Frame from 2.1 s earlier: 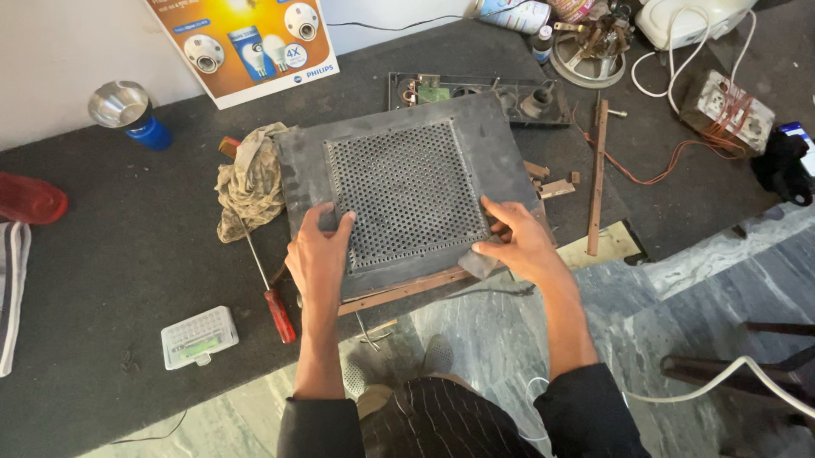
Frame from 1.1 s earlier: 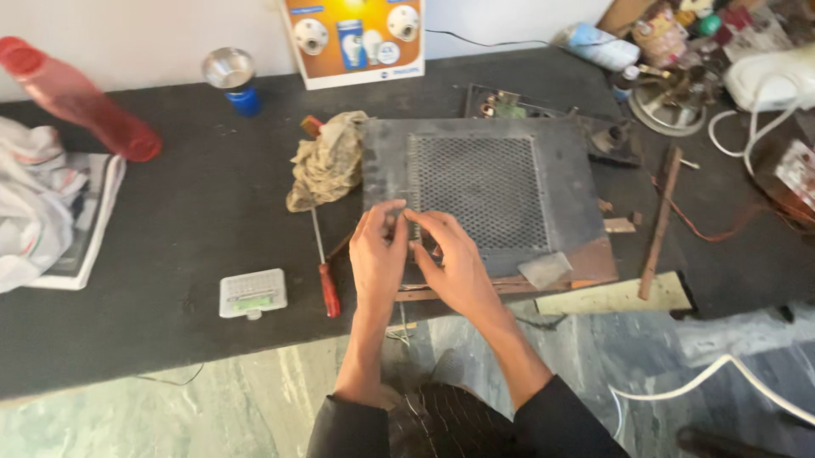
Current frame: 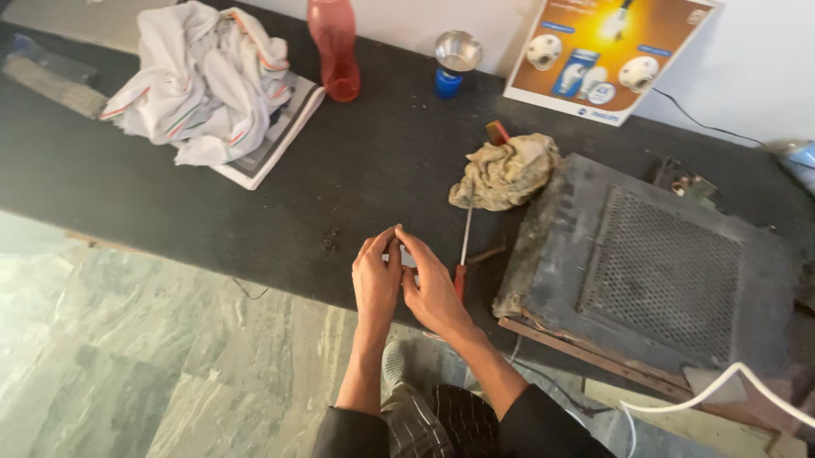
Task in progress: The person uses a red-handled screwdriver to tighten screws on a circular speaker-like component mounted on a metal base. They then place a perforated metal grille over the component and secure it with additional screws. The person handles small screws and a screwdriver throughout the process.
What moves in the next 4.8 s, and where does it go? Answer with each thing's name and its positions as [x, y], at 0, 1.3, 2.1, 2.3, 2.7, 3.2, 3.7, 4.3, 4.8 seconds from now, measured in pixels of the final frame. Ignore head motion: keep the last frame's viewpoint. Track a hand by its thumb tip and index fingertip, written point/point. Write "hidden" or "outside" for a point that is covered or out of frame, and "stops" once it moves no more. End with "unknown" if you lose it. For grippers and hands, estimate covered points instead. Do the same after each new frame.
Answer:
red-handled screwdriver: [462, 258] [462, 258] [462, 258] [462, 258] [462, 258] [464, 255] [460, 261] [490, 219] [592, 248]
small screw: hidden hidden [346, 231] [345, 234] [399, 228] [440, 245] [444, 244] [444, 222] [485, 222]
left hand: [393, 240]/[395, 228] [338, 238]/[336, 239] [348, 229]/[342, 230] [347, 230]/[342, 232] [394, 228]/[390, 228] [433, 236]/[430, 232] [435, 242]/[443, 238] [445, 220]/[454, 218] [494, 218]/[503, 213]
right hand: [406, 270]/[400, 231] [353, 249]/[344, 225] [367, 246]/[353, 226] [375, 243]/[361, 222] [405, 232]/[399, 219] [425, 279]/[440, 260] [445, 291]/[471, 275] [497, 247]/[521, 235] [684, 253]/[663, 248]

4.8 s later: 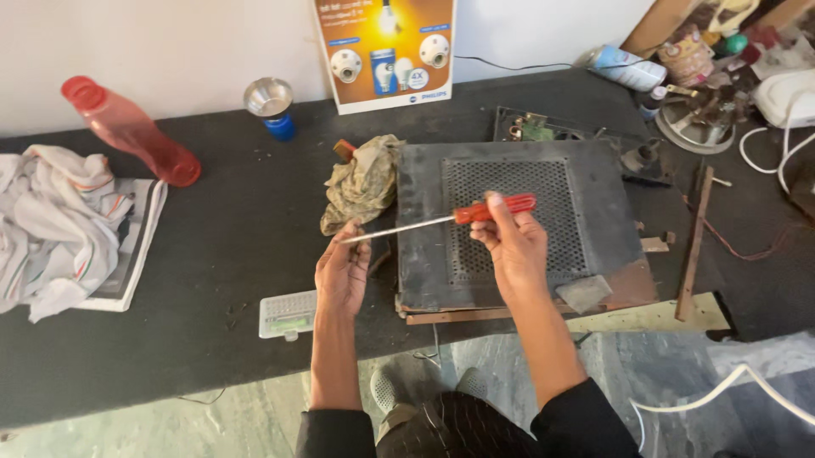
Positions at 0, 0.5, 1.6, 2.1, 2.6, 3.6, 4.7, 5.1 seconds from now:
red-handled screwdriver: [446, 219] [536, 207] [564, 194] [557, 189] [579, 189] [476, 218] [463, 226] [474, 226]
small screw: [341, 240] [424, 215] [453, 218] [442, 219] [464, 239] [452, 284] [454, 283] [459, 281]
left hand: [346, 233]/[355, 224] [402, 223]/[414, 217] [438, 223]/[447, 218] [433, 226]/[436, 221] [455, 249]/[453, 236] [453, 291]/[445, 279] [454, 290]/[449, 278] [460, 288]/[451, 280]
right hand: [497, 198]/[486, 198] [617, 191]/[599, 193] [646, 170]/[625, 175] [645, 160]/[619, 171] [663, 156]/[636, 157] [468, 214]/[479, 192] [469, 241]/[460, 202] [468, 249]/[462, 201]

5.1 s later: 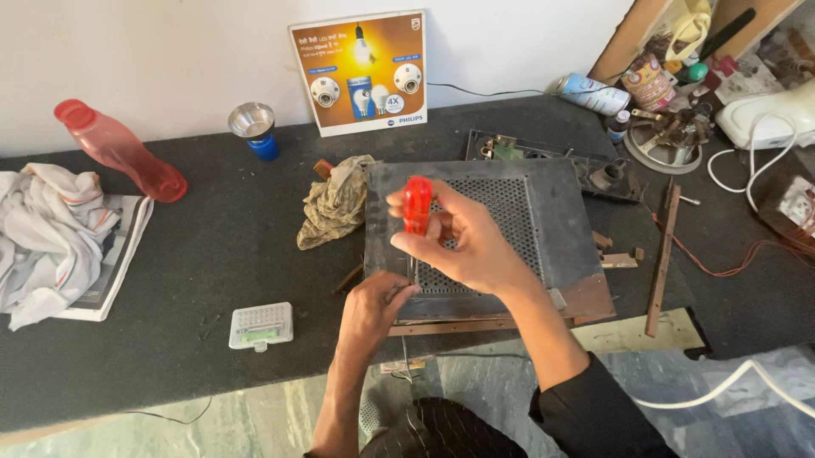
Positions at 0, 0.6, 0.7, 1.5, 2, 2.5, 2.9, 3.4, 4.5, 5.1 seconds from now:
red-handled screwdriver: [415, 226] [410, 231] [403, 231] [415, 229] [414, 230] [416, 235] [415, 238] [417, 244] [423, 240] [409, 240]
right hand: [399, 244]/[396, 200] [393, 248]/[387, 219] [402, 246]/[393, 216] [400, 245]/[420, 217] [412, 248]/[404, 217] [417, 255]/[400, 227] [409, 264]/[395, 235] [406, 270]/[396, 221] [406, 263]/[401, 225] [390, 262]/[399, 229]

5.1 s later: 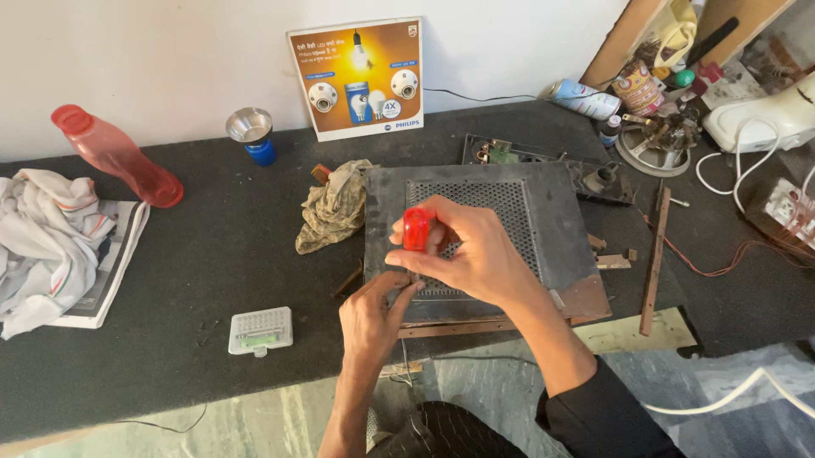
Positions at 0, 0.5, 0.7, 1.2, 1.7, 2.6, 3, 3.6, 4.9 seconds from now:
right hand: [396, 262]/[405, 230] [396, 251]/[422, 226] [413, 270]/[404, 243] [408, 266]/[403, 238] [414, 268]/[403, 236] [396, 267]/[421, 237] [397, 261]/[419, 227] [409, 275]/[406, 246] [383, 233]/[399, 253]

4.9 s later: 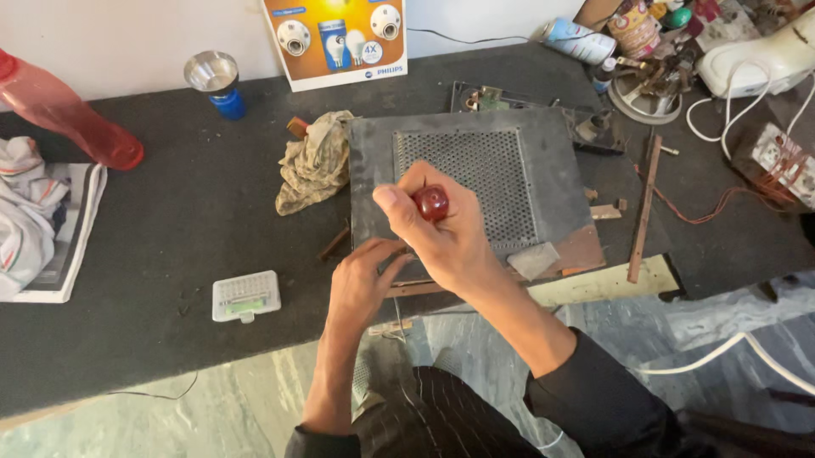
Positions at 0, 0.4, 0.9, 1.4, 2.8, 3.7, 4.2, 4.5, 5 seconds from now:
red-handled screwdriver: [430, 206] [418, 220] [411, 207] [396, 202] [418, 208] [397, 194] [402, 203] [415, 203] [422, 208]
right hand: [386, 193]/[403, 216] [373, 223]/[396, 239] [354, 208]/[389, 224] [375, 210]/[381, 205] [365, 212]/[397, 234] [379, 202]/[374, 200] [403, 234]/[386, 200] [387, 228]/[415, 190] [392, 234]/[404, 201]

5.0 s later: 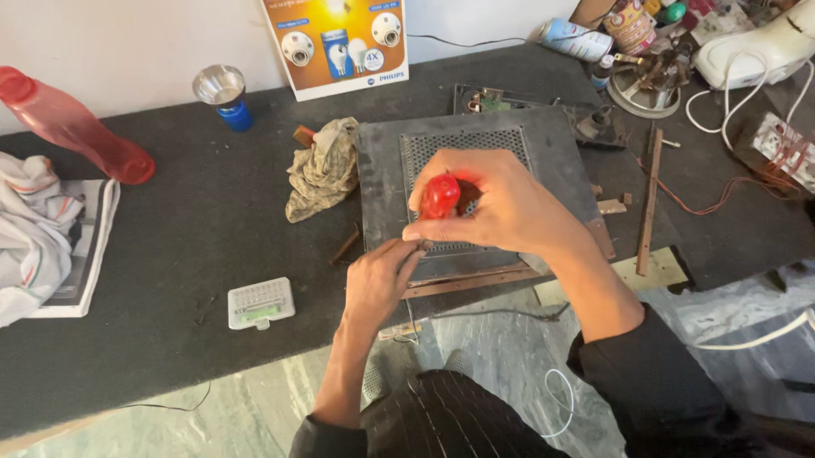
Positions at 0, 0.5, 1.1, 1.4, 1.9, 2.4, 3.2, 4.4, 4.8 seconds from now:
red-handled screwdriver: [437, 206] [441, 201] [433, 221] [433, 212] [426, 220] [439, 205] [452, 218] [443, 221] [417, 208]
right hand: [410, 233]/[419, 200] [417, 223]/[439, 182] [419, 249]/[413, 197] [418, 233]/[441, 202] [412, 246]/[435, 214] [417, 234]/[428, 202] [418, 213]/[451, 209] [407, 198]/[419, 222] [370, 207]/[412, 235]

